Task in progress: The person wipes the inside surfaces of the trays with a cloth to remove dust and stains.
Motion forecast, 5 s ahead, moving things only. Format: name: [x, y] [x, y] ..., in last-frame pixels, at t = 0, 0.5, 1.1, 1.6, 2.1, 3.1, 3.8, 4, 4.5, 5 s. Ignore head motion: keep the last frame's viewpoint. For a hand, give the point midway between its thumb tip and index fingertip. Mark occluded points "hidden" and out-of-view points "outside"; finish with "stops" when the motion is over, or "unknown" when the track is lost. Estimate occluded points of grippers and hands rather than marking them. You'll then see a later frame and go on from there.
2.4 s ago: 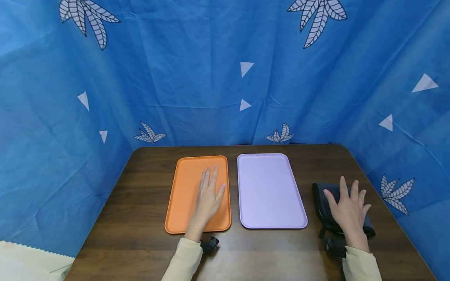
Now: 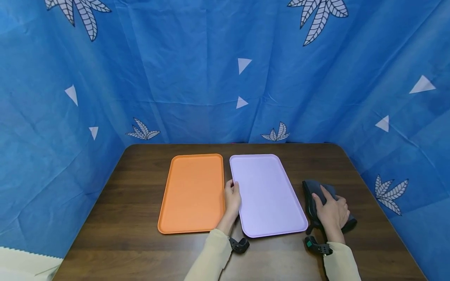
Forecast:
lavender plastic tray: [266, 194] [266, 191] [260, 180] [260, 180] [261, 180] [265, 185] [263, 184] [263, 184] [265, 185] [267, 186]
dark gray cleaning cloth: [328, 205] [328, 205] [335, 174] [304, 154] [300, 153] [297, 148] [297, 151] [296, 152] [281, 154] [253, 157]
left hand: [235, 183] [235, 178] [225, 171] [223, 170] [224, 170] [227, 172] [227, 171] [227, 172] [230, 173] [231, 173]
right hand: [321, 192] [326, 193] [336, 158] [299, 137] [295, 134] [291, 129] [292, 133] [291, 135] [277, 136] [244, 140]

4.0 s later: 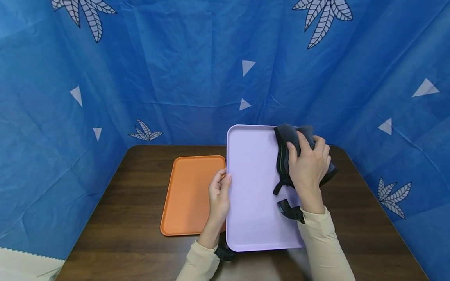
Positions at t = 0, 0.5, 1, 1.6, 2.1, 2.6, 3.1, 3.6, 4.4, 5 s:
dark gray cleaning cloth: [301, 155] [287, 156] [258, 159] [257, 161] [275, 160] [296, 164] [284, 165] [256, 169] [252, 172] [284, 171]
right hand: [295, 137] [281, 138] [248, 142] [243, 145] [265, 144] [289, 146] [277, 147] [246, 154] [240, 157] [274, 153]

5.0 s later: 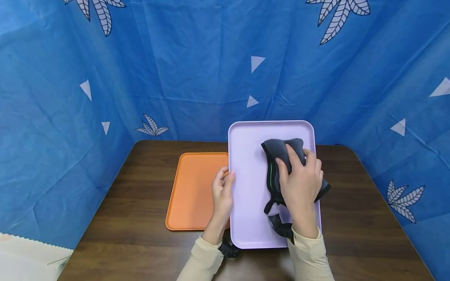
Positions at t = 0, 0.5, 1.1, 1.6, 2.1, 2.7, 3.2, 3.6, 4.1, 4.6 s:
dark gray cleaning cloth: [292, 171] [299, 172] [279, 174] [258, 178] [259, 178] [270, 175] [301, 180] [300, 180] [277, 183] [257, 183]
right hand: [283, 152] [293, 153] [270, 156] [245, 162] [246, 163] [258, 161] [294, 161] [294, 162] [267, 165] [244, 168]

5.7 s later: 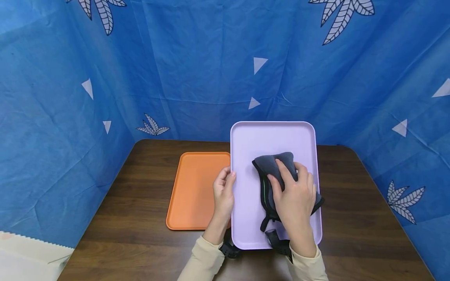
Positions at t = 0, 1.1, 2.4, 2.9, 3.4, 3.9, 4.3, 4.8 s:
dark gray cleaning cloth: [285, 185] [283, 193] [260, 199] [280, 199] [306, 202] [286, 204] [265, 205] [259, 207]
right hand: [275, 169] [274, 175] [244, 186] [269, 184] [298, 184] [278, 186] [252, 191] [243, 194]

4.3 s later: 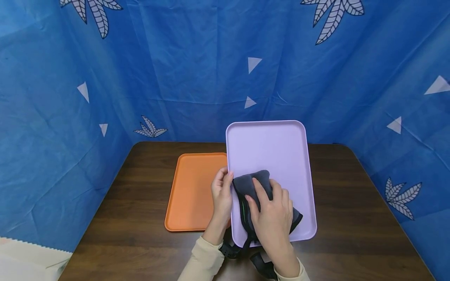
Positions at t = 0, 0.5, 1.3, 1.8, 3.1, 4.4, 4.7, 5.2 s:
lavender plastic tray: [270, 182] [272, 182] [274, 184] [270, 182] [260, 178] [247, 164] [246, 163] [241, 162]
dark gray cleaning cloth: [264, 204] [258, 206] [269, 207] [298, 206] [267, 203] [243, 194] [248, 192] [277, 191]
left hand: [232, 171] [232, 171] [235, 172] [232, 171] [225, 168] [212, 158] [211, 157] [207, 156]
right hand: [250, 190] [241, 193] [254, 195] [287, 190] [255, 190] [227, 185] [233, 183] [265, 175]

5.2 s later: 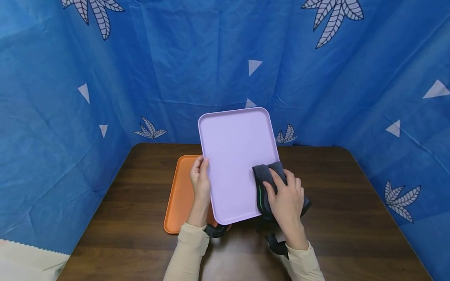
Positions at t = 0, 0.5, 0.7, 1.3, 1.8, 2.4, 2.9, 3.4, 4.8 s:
dark gray cleaning cloth: [278, 193] [273, 195] [263, 197] [240, 205] [240, 204] [257, 200] [278, 197] [272, 202] [239, 214]
right hand: [266, 177] [263, 180] [253, 183] [223, 195] [223, 195] [243, 190] [268, 183] [263, 187] [222, 205]

